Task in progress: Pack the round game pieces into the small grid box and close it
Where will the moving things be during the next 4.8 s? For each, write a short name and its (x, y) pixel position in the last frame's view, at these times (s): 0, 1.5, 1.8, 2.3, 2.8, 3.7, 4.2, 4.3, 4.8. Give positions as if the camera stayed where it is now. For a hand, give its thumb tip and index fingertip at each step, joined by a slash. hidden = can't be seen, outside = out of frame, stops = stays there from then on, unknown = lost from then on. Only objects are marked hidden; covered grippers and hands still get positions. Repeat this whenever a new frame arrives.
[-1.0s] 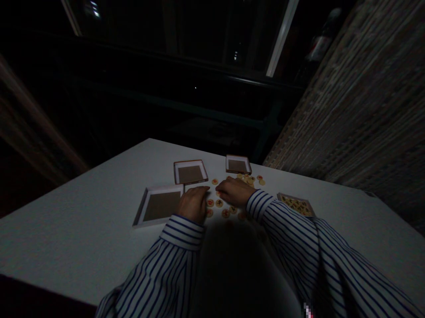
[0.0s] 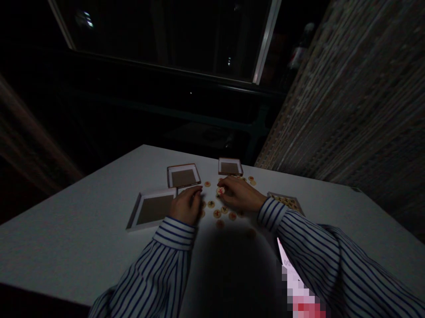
round wooden game piece with red character: (221, 191) (278, 212) (284, 215) (297, 211) stops
left hand: (199, 193)/(202, 188) (282, 213)/(277, 210) (292, 216)/(284, 213) (303, 213)/(296, 210) (290, 212)/(291, 217) (293, 212)/(290, 210) (296, 213)/(290, 210) stops
right hand: (222, 195)/(217, 187) (283, 220)/(276, 211) (289, 222)/(282, 212) (302, 219)/(293, 209) (300, 222)/(291, 216) (303, 218)/(297, 213) stops

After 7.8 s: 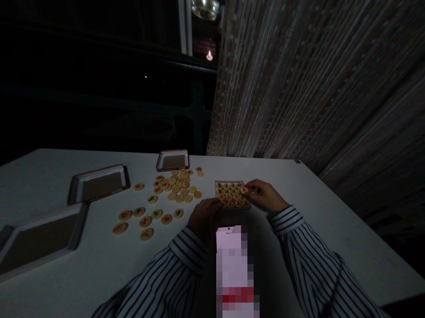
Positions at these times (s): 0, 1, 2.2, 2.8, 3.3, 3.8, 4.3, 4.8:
right hand: (246, 194)/(244, 189) (245, 198)/(243, 193) (246, 195)/(243, 195) (249, 204)/(248, 201) stops

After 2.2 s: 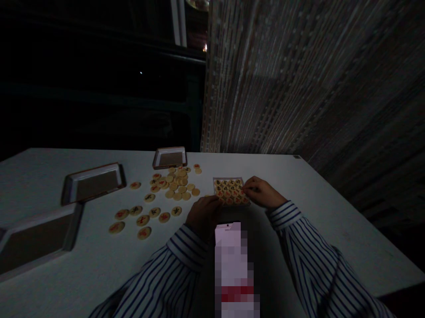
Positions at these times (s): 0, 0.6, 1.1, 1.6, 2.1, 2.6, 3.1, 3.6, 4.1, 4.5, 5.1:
right hand: (245, 191)/(241, 192) (247, 201)/(247, 197) (247, 202)/(246, 198) (247, 203)/(246, 197) (248, 203)/(245, 198) (248, 203)/(246, 198) (249, 201)/(246, 197) (248, 195)/(240, 189) stops

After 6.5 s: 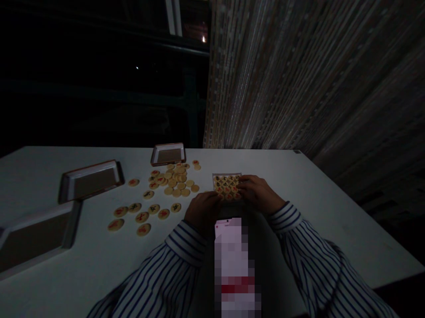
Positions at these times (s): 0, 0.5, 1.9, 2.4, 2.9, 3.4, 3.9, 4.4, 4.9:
right hand: (242, 192)/(237, 188) (242, 194)/(233, 187) (239, 192)/(230, 186) (240, 192)/(231, 186) (249, 190)/(243, 181) (249, 206)/(241, 187) (251, 197)/(246, 193) (250, 198)/(245, 195) (250, 199)/(246, 191)

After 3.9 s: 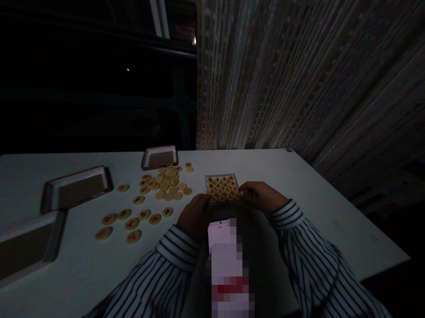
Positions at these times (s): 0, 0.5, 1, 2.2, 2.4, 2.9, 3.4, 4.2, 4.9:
left hand: (211, 207)/(213, 198) (211, 208)/(213, 198) (210, 208)/(213, 198) (208, 206)/(213, 199) (209, 206)/(214, 198) (208, 203)/(208, 202) (191, 194)/(194, 194) (97, 202)/(103, 199) (65, 207)/(80, 202)
right hand: (244, 198)/(240, 193) (244, 198)/(239, 195) (244, 200)/(240, 192) (246, 201)/(239, 191) (245, 202)/(239, 191) (246, 187)/(244, 186) (247, 181)/(246, 183) (244, 181)/(241, 177) (184, 201)/(182, 199)

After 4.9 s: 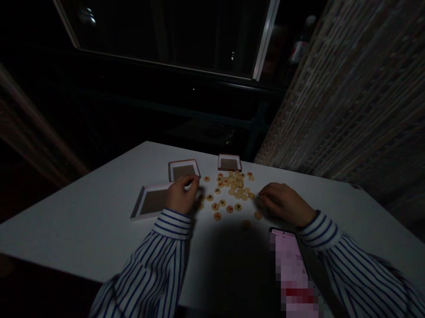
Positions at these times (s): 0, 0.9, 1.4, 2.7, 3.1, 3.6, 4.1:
round wooden game piece with red character: (230, 208) (230, 208) (231, 207) (251, 194) (267, 199) hidden hidden
left hand: (198, 178)/(199, 178) (214, 193)/(214, 188) (218, 195)/(219, 190) (239, 200)/(238, 194) (238, 200)/(238, 196) (245, 201)/(241, 197) (272, 202)/(267, 199)
right hand: (263, 199)/(259, 197) (231, 210)/(231, 203) (230, 211)/(232, 206) (253, 200)/(250, 193) (271, 205)/(266, 198) (277, 227)/(273, 228) (289, 217)/(288, 223)

